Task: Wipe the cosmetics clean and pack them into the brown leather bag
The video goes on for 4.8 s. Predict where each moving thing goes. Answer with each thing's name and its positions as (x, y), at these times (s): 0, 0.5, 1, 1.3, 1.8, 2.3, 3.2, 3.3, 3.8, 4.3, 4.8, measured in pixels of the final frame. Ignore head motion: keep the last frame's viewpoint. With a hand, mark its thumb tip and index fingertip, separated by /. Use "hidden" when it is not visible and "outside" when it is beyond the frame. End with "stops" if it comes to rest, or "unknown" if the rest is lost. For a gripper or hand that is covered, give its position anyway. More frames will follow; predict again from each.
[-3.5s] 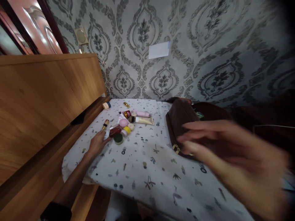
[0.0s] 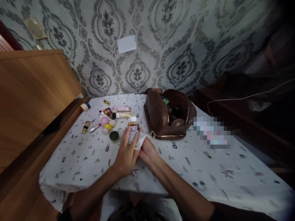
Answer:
white wipe: (140, 140) (123, 124) (130, 136) (131, 137) (149, 126) (152, 140) (177, 149) (176, 149) (175, 148) (174, 143) (173, 148)
amber bottle with white cap: (133, 129) (132, 133) (136, 128) (139, 130) (162, 129) (169, 130) (181, 112) (179, 115) (177, 118) (177, 115) (180, 116)
left hand: (137, 147)/(139, 132) (126, 127)/(129, 122) (134, 144)/(131, 131) (133, 143)/(134, 134) (153, 131)/(154, 126) (167, 129)/(169, 134) (177, 142)/(180, 130) (177, 141)/(180, 129) (176, 142)/(178, 129) stops
right hand: (136, 127)/(131, 126) (135, 128)/(130, 128) (135, 129)/(130, 130) (137, 129)/(140, 124) (156, 135)/(159, 119) (182, 132)/(177, 115) (179, 116)/(174, 104) (178, 119)/(174, 110) (179, 120)/(181, 117) (180, 118)/(180, 117) (181, 120)/(184, 124)

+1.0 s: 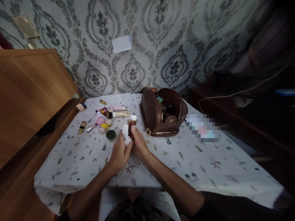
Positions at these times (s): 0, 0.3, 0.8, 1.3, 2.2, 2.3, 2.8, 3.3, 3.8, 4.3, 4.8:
white wipe: (126, 134) (127, 135) (144, 123) (147, 136) (170, 144) (169, 144) (169, 143) (168, 139) (167, 144) (158, 149) (117, 138)
amber bottle with white cap: (132, 126) (135, 127) (156, 126) (162, 127) (173, 110) (172, 113) (170, 116) (170, 113) stops
left hand: (130, 141)/(127, 129) (129, 141)/(130, 132) (147, 127)/(148, 124) (161, 126)/(162, 130) (170, 137)/(173, 126) (170, 137)/(173, 126) (169, 138)/(171, 126) (168, 138)/(171, 126) (168, 138)/(170, 125) (159, 142)/(161, 132) (111, 136)/(115, 139)
right hand: (131, 127)/(126, 128) (132, 127)/(135, 122) (150, 131)/(153, 117) (173, 127)/(169, 112) (172, 113)/(167, 102) (171, 116)/(168, 108) (172, 117)/(174, 114) (173, 115)/(173, 115) (173, 117)/(176, 120) (172, 123)/(171, 127) (152, 138)/(148, 140)

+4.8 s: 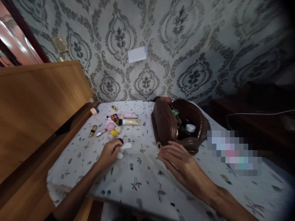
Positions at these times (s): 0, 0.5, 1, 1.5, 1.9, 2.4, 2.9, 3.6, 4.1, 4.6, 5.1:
white wipe: (124, 149) (98, 134) (113, 150) (122, 155) (123, 146) (137, 146) (127, 148) (129, 144) (126, 140) (127, 140) (129, 144)
small jar with yellow lid: (112, 134) (112, 134) (113, 138) (132, 148) (136, 146) (139, 150) (133, 147) (133, 147) (132, 148) (130, 151) (135, 146)
left hand: (118, 146)/(122, 149) (113, 136)/(110, 134) (113, 142)/(113, 140) (125, 151)/(124, 144) (119, 138)/(121, 137) (137, 141)/(139, 143) (131, 143)/(131, 140) (132, 138)/(133, 140) (129, 136)/(129, 141) (130, 138)/(129, 143) (134, 142)/(135, 135)
right hand: (163, 156)/(158, 158) (126, 154)/(125, 158) (133, 146)/(130, 143) (135, 145)/(134, 143) (138, 143)/(138, 141) (133, 152)/(134, 146) (130, 154)/(133, 140) (131, 152)/(132, 142) (130, 152)/(134, 143) (128, 156)/(129, 145) (133, 148)/(135, 145)

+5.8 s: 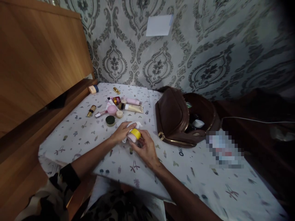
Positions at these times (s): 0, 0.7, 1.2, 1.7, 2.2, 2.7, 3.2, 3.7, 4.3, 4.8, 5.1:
white wipe: (133, 126) (134, 125) (133, 124) (132, 121) (132, 133) (168, 146) (185, 147) (191, 147) (192, 148) (193, 149) (195, 149)
small jar with yellow lid: (135, 135) (134, 135) (134, 134) (132, 134) (138, 137) (203, 135) (252, 117) (202, 128) (192, 132) stops
left hand: (138, 123)/(134, 130) (136, 122)/(134, 129) (137, 121)/(137, 127) (136, 122)/(134, 127) (138, 123)/(135, 131) (177, 150)/(179, 147) (179, 147)/(193, 139) (179, 144)/(196, 138) (182, 147)/(199, 139) stops
right hand: (131, 141)/(132, 131) (131, 140)/(133, 130) (131, 139)/(135, 128) (130, 141)/(133, 129) (132, 141)/(135, 129) (206, 135)/(201, 127) (239, 121)/(242, 108) (204, 134)/(205, 132) (194, 135)/(191, 131) (189, 139)/(194, 142) (204, 144)/(198, 148)

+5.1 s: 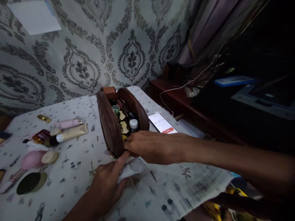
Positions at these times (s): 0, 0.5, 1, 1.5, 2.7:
right hand: (141, 150)/(137, 159) (137, 150)/(137, 158) (132, 147)/(131, 148) (129, 148)/(125, 143) (133, 154)/(134, 156)

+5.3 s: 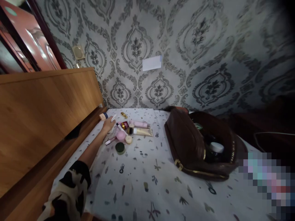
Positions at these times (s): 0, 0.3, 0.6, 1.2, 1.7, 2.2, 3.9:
white wipe: (113, 118) (116, 123) (111, 135) (123, 150) (141, 157) (138, 161) (136, 165)
slim pink lip gloss tube: (111, 141) (111, 141) (111, 141) hidden hidden (137, 172) (175, 137)
left hand: (114, 120)/(116, 121) (119, 122)/(117, 123) (113, 134)/(112, 135) (125, 153)/(128, 142) (144, 156)/(141, 158) (143, 157)/(143, 154) (146, 156)/(142, 162)

